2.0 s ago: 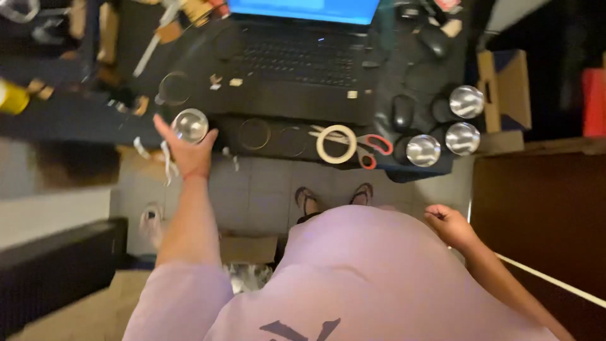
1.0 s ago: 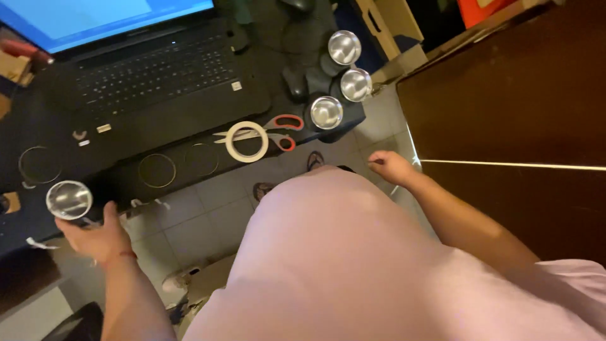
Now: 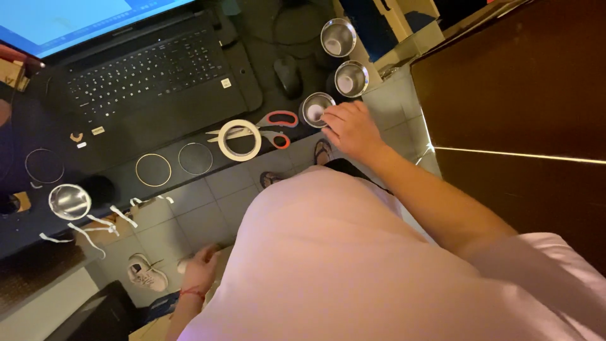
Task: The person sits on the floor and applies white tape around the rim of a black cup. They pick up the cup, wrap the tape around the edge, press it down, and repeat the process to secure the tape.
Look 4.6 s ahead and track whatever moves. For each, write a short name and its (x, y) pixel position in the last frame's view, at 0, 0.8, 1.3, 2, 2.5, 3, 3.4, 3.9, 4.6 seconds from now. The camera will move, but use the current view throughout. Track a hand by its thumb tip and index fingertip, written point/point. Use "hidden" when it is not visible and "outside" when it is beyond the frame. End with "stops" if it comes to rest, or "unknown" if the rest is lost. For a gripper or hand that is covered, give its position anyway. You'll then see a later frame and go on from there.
black cup with steel interior: (317, 110) (321, 108) (302, 139) (318, 149) (350, 139) (328, 115) (340, 121) (321, 118) (321, 118)
chair with pale seat: hidden hidden hidden hidden hidden (300, 285) (287, 287) (286, 278) (234, 230)
left hand: (218, 252)/(219, 247) (211, 253)/(213, 246) (232, 211)/(218, 183) (332, 187)/(283, 116) (353, 171)/(333, 133) (314, 311)/(296, 307) (300, 270)/(289, 262) (286, 240)/(291, 239) (246, 241)/(252, 241)
right hand: (323, 129)/(322, 118) (311, 121)/(320, 130) (324, 121)/(316, 125) (361, 152)/(326, 136) (360, 170)/(344, 134) (325, 139)/(339, 103) (325, 145)/(339, 116) (342, 160)/(346, 163) (263, 190)/(267, 188)

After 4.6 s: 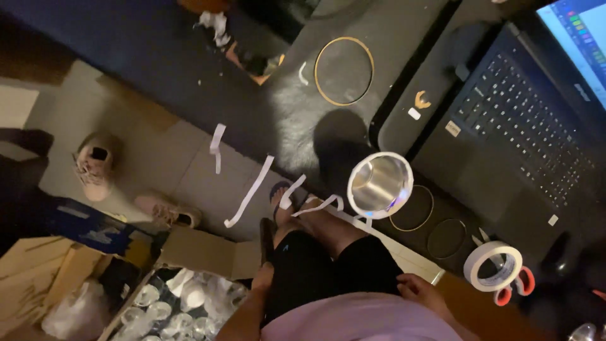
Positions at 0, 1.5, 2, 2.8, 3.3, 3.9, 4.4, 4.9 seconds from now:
black cup with white-taped rim: (377, 183) (377, 183) (377, 183) (377, 183) (368, 183) (376, 205) (378, 179) (365, 177)
left hand: (272, 268)/(273, 271) (298, 254)/(280, 227) (297, 276)/(279, 249) (302, 278)/(298, 263) (381, 220)/(386, 198) (392, 260)/(419, 226) (410, 232)/(440, 187) (462, 217)/(487, 214)
right hand: (400, 286)/(397, 282) (395, 247)/(398, 230) (397, 254)/(401, 237) (395, 256)/(398, 239) (398, 253)/(399, 236) (407, 256)/(409, 239) (409, 247)/(410, 231) (403, 245)/(410, 243)

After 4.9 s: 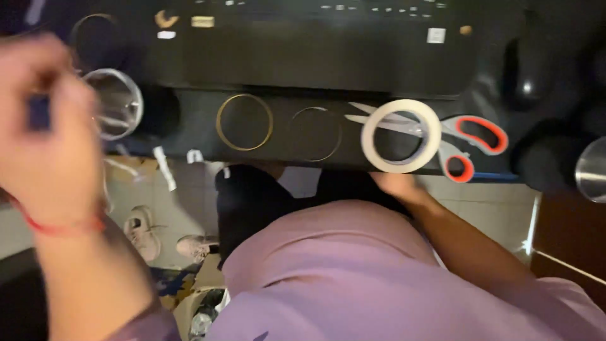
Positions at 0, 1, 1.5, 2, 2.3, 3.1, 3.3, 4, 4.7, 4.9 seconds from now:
black cup with white-taped rim: (117, 105) (117, 105) (117, 105) (117, 105) (117, 105) (117, 105) (117, 105) (115, 117) stops
thin silver metal ring: (314, 134) (100, 170) (67, 138) (70, 133) (84, 126) (92, 124) (95, 123) (83, 131) stops
left hand: (66, 78)/(70, 59) (109, 192)/(113, 206) (70, 157)/(77, 169) (47, 150)/(61, 146) (60, 125)/(71, 123) (81, 92)/(50, 119) (79, 94)/(43, 110) (56, 144)/(78, 112) (48, 136)/(82, 130) (47, 122)/(71, 139)
right hand: (378, 177)/(391, 171) (139, 134)/(145, 139) (118, 102)/(112, 110) (117, 102)/(112, 107) (122, 103)/(113, 109) (109, 90)/(112, 103) (104, 86)/(113, 103) (107, 101)/(112, 113) (107, 101)/(113, 111) (97, 94)/(113, 117)

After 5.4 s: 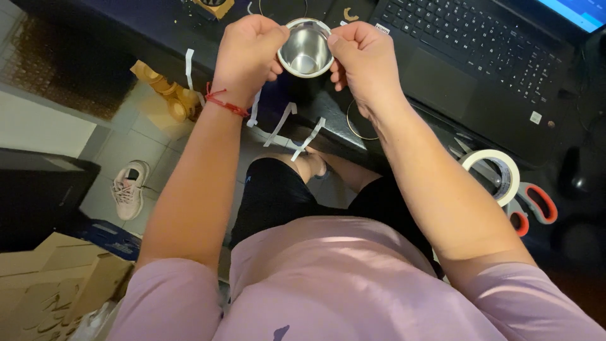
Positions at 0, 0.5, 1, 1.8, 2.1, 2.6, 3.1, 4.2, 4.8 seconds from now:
black cup with white-taped rim: (306, 53) (397, 135) (461, 205) (503, 235) (498, 225) (502, 242) (541, 246) (519, 210) (480, 195)
thin silver metal ring: (306, 47) (385, 136) (421, 187) (459, 211) (484, 189) (492, 204) (525, 207) hidden (286, 63)
left hand: (283, 31)/(287, 42) (379, 104)/(374, 107) (369, 184)/(424, 119) (454, 270)/(502, 187) (460, 224)/(463, 220) (462, 227)/(482, 240) (487, 230)/(493, 238) (454, 195)/(454, 198) (279, 85)/(283, 84)
right hand: (330, 38)/(328, 45) (481, 125)/(463, 105) (477, 251)/(462, 164) (514, 253)/(478, 172) (531, 242)/(440, 194) (523, 268)/(428, 215) (520, 294)/(514, 199) (464, 228)/(572, 212) (471, 239)/(458, 185)

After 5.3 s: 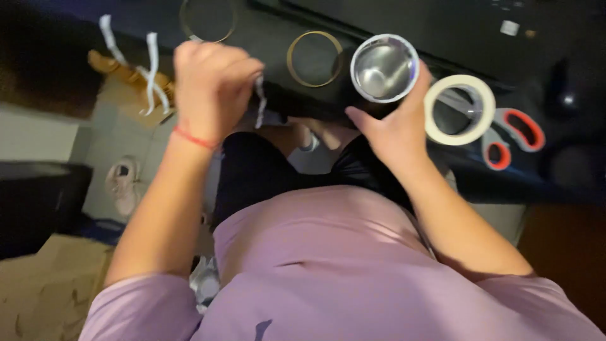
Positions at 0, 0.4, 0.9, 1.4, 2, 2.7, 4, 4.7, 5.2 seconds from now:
black cup with white-taped rim: (383, 74) (386, 72) (386, 72) (354, 136) (352, 167) (352, 209) (351, 205) (357, 233) (355, 239)
strip of white tape: (260, 99) (317, 158) (386, 174) (447, 196) (434, 190) (393, 161) (398, 214) (375, 209) (365, 221)
left hand: (250, 70)/(251, 83) (314, 156)/(319, 160) (391, 128)/(348, 53) (354, 122)/(358, 78) (363, 164)/(347, 94) (322, 183)/(387, 153) (331, 187)/(367, 146) (357, 224)/(361, 177) (368, 248)/(357, 197)
right hand: (350, 110)/(411, 58) (386, 160)/(431, 115) (436, 165)/(433, 175) (458, 164)/(461, 165) (428, 155)/(433, 164) (411, 173)/(411, 174) (431, 188)/(427, 183) (399, 222)/(408, 229) (382, 236)/(393, 245)

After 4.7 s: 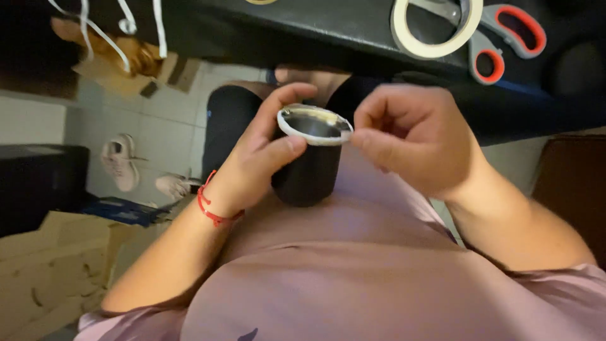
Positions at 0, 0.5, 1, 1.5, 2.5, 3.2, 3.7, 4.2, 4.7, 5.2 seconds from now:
black cup with white-taped rim: (310, 156) (304, 161) (297, 161) (299, 161) (296, 159) (290, 156) (289, 159) (285, 157) (284, 165) (277, 161)
strip of white tape: (343, 138) (328, 154) (323, 153) (320, 151) (313, 149) (301, 147) (299, 149) (294, 144) (290, 151) (289, 147)
left hand: (303, 142)/(311, 92) (313, 165)/(309, 115) (314, 152)/(304, 120) (303, 146)/(305, 120) (281, 138)/(318, 101) (273, 132)/(300, 101) (264, 123)/(316, 107) (273, 127)/(308, 105) (255, 117)/(323, 112) (256, 125)/(302, 95)
right hand: (352, 135)/(364, 143) (340, 158)/(352, 166) (329, 157)/(339, 168) (332, 151)/(348, 159) (332, 145)/(348, 153) (318, 149)/(319, 147) (328, 147)/(303, 109) (314, 146)/(314, 157) (318, 152)/(311, 157) (315, 146)/(295, 110)

